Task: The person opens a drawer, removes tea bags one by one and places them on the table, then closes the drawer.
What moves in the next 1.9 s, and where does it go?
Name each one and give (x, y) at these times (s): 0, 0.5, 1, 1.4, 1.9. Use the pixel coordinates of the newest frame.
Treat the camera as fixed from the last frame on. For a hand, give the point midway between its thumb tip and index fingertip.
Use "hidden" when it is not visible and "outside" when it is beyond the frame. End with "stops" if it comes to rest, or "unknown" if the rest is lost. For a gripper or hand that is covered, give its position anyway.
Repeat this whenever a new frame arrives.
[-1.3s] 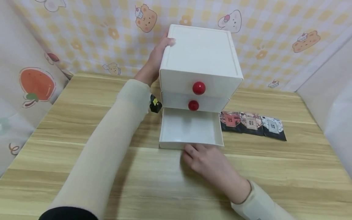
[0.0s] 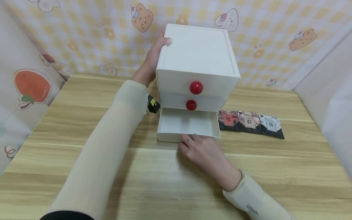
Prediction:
white plastic drawer: (189, 129) (188, 122) (188, 117) (188, 114) (189, 113)
right hand: (185, 145) (184, 135) (183, 127) (183, 122) (183, 121)

